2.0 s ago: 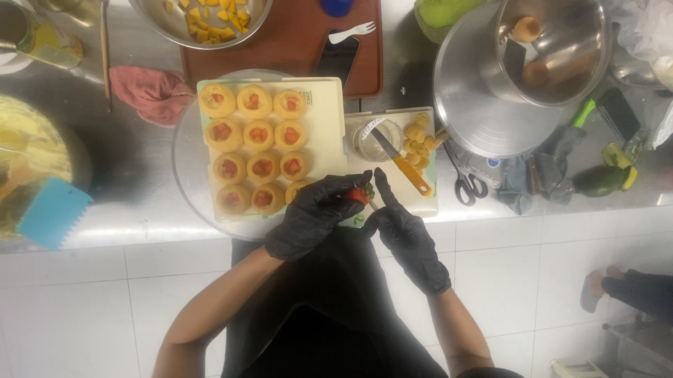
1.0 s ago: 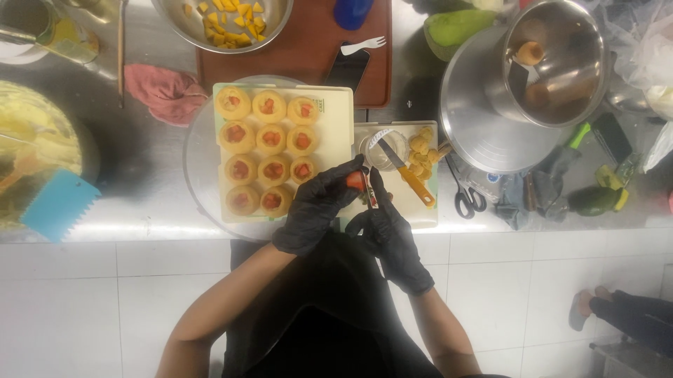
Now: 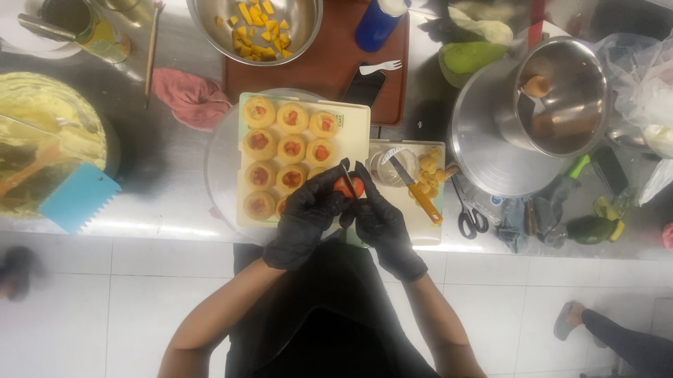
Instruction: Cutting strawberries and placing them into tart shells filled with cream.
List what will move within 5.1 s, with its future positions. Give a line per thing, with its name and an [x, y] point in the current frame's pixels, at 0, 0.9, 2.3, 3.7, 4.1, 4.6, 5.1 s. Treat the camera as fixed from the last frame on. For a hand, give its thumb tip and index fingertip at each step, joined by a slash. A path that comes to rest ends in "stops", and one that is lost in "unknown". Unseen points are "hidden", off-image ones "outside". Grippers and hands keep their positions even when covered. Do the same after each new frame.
red strawberry: [349, 187] [334, 178] [329, 186] [318, 177] [317, 166] [294, 145] [291, 150]
small wooden-handled knife: [349, 184] [349, 180] [325, 174] [326, 150] [324, 144] [328, 124] [325, 116]
left hand: [341, 197]/[343, 168] [337, 191]/[342, 163] [332, 200]/[335, 184] [314, 157]/[327, 153] [313, 149]/[325, 148] [287, 138]/[295, 129] [284, 140]/[293, 131]
right hand: [362, 207]/[362, 168] [363, 203]/[353, 168] [345, 205]/[339, 164] [349, 177]/[339, 139] [339, 164]/[332, 129] [345, 148]/[334, 114] [323, 127]/[319, 97]

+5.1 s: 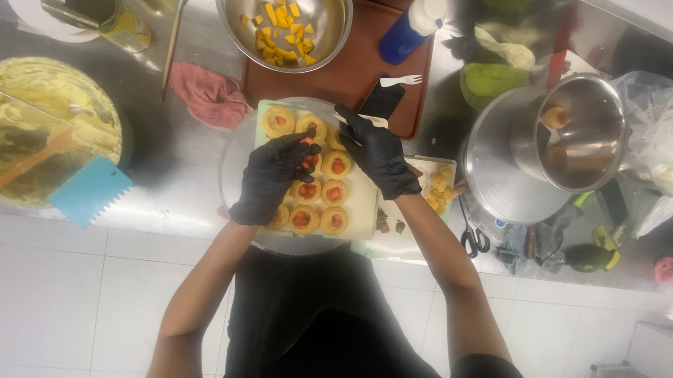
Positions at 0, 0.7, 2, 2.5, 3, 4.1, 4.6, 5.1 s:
red strawberry: [309, 158] [319, 163] [336, 139] [312, 136] [287, 132] [306, 157] [317, 170] [321, 182]
small wooden-handled knife: [345, 125] [347, 122] [350, 124] [333, 127] [335, 122] [356, 106] [353, 151] [330, 181]
left hand: [305, 147]/[312, 137] [319, 147]/[326, 140] [342, 144]/[346, 124] [314, 129]/[314, 117] [305, 133]/[308, 120] [312, 166]/[314, 138] [322, 181]/[323, 163] [325, 186]/[329, 171]
right hand: [341, 136]/[341, 105] [349, 148]/[344, 115] [364, 143]/[351, 131] [342, 141]/[340, 113] [339, 135]/[341, 114] [345, 145]/[348, 135] [352, 170]/[347, 150] [350, 215]/[338, 174]

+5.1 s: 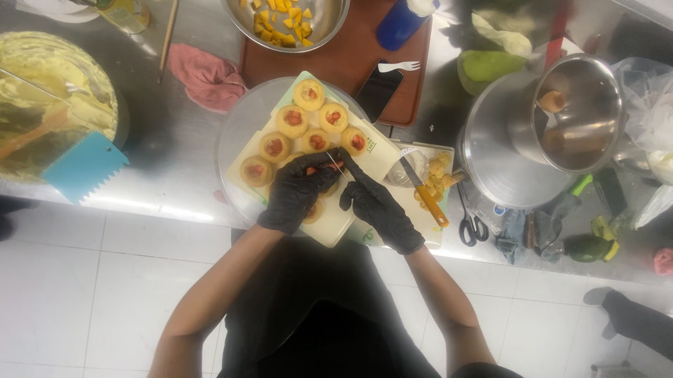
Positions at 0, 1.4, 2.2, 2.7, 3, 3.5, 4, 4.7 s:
red strawberry: [327, 167] [313, 160] [261, 160] [257, 164] [263, 164] [262, 165] [252, 167] [256, 170]
small wooden-handled knife: [336, 165] [363, 157] [323, 151] [334, 136] [326, 135] [319, 138] [333, 189] [329, 177]
left hand: [332, 171]/[336, 157] [326, 164]/[324, 147] [283, 158]/[279, 136] [279, 162]/[276, 143] [285, 163]/[283, 143] [284, 164]/[283, 145] [275, 162]/[272, 146] [278, 168]/[277, 149]
right hand: [356, 198]/[344, 158] [361, 173]/[353, 155] [334, 166]/[334, 146] [337, 166]/[344, 144] [334, 164]/[345, 151] [333, 160]/[344, 151] [339, 195]/[342, 181] [338, 189]/[343, 169]

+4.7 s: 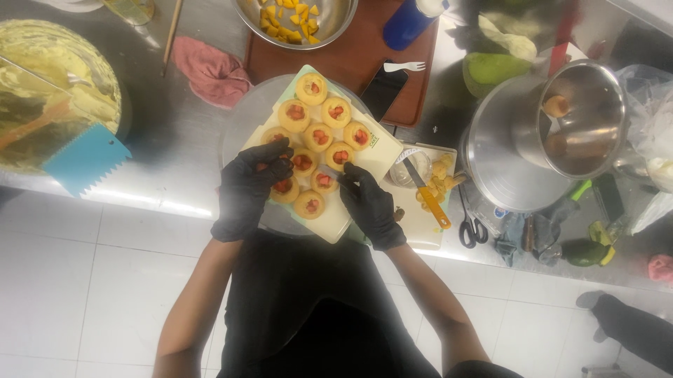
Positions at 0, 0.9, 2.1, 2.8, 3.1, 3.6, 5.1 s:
red strawberry: [263, 166] [300, 165] hidden hidden [254, 153] [306, 182] [319, 191]
small wooden-handled knife: [334, 175] [351, 144] [389, 144] [382, 145] [343, 128] [313, 180] [327, 177]
left hand: [285, 164]/[284, 146] [312, 170]/[313, 152] [339, 161]/[346, 157] [330, 147]/[328, 130] [277, 158]/[261, 135] [304, 189]/[308, 165] [307, 196]/[317, 187]
right hand: [343, 187]/[349, 168] [348, 162]/[355, 141] [378, 168]/[372, 149] [367, 164]/[370, 141] [340, 156]/[354, 136] [336, 209]/[325, 172] [347, 199]/[326, 188]

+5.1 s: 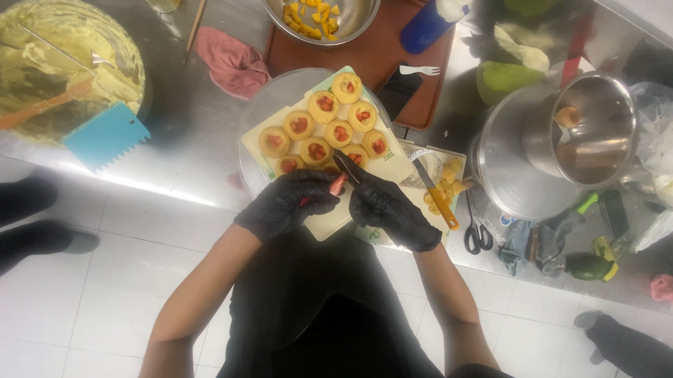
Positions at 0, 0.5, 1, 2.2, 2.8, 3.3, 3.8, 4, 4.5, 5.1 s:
red strawberry: [335, 186] [328, 184] [307, 173] [328, 180] [325, 182] [321, 175] [302, 188] hidden hidden hidden
small wooden-handled knife: [346, 171] [327, 187] [333, 180] [329, 182] [325, 179] [350, 160] [320, 158] [322, 153] [343, 184] [339, 171]
cream cutting board with tarts: [328, 153] [328, 153] [328, 153] [328, 153] [328, 153] [328, 153] [329, 152] [329, 149] [328, 145] [330, 139]
left hand: [324, 189]/[333, 181] [326, 198]/[330, 194] [306, 182]/[308, 165] [326, 189]/[328, 177] [331, 191]/[332, 176] [322, 180]/[322, 163] [300, 193]/[301, 179] [320, 204]/[323, 195] [309, 186]/[313, 169] [299, 183]/[307, 165]
right hand: [365, 193]/[343, 182] [346, 205]/[336, 167] [346, 194]/[339, 162] [349, 209]/[336, 170] [342, 197]/[334, 166] [345, 182]/[345, 155] [331, 177]/[331, 148] [332, 173]/[334, 147] [335, 202]/[343, 171] [352, 190]/[357, 157]

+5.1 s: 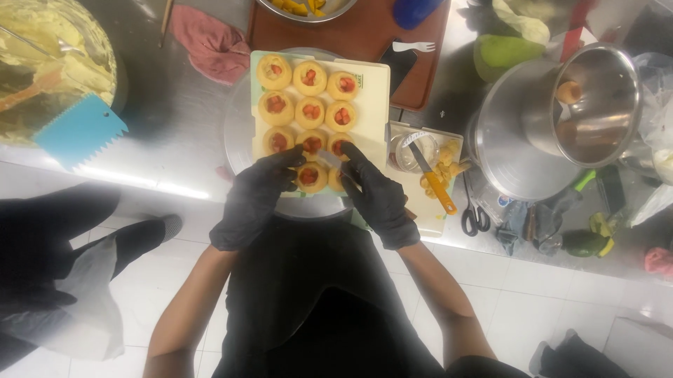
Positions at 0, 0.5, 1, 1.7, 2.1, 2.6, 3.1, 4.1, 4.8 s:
red strawberry: hidden hidden [310, 186] [325, 187] [316, 193] [277, 200] [269, 191] [270, 183] [267, 135]
small wooden-handled knife: [330, 160] [324, 176] [398, 159] [325, 189] [311, 190] [296, 188] [272, 177] [265, 187] [269, 120]
cream cutting board with tarts: [320, 126] [320, 128] [322, 127] [320, 130] [320, 130] [313, 140] [308, 148] [312, 149] [314, 145]
left hand: [288, 173]/[296, 154] [296, 185]/[303, 166] [311, 194]/[307, 154] [324, 195]/[324, 170] [311, 206]/[307, 187] [280, 205]/[267, 180] [267, 194]/[257, 176] [268, 187]/[253, 162] [263, 143]/[242, 111]
right hand: [344, 179]/[348, 144] [343, 177]/[341, 146] [391, 186]/[394, 158] [342, 219]/[340, 181] [335, 223]/[324, 176] [315, 206]/[301, 178] [285, 187]/[283, 155] [286, 206]/[269, 169] [288, 146]/[274, 129]

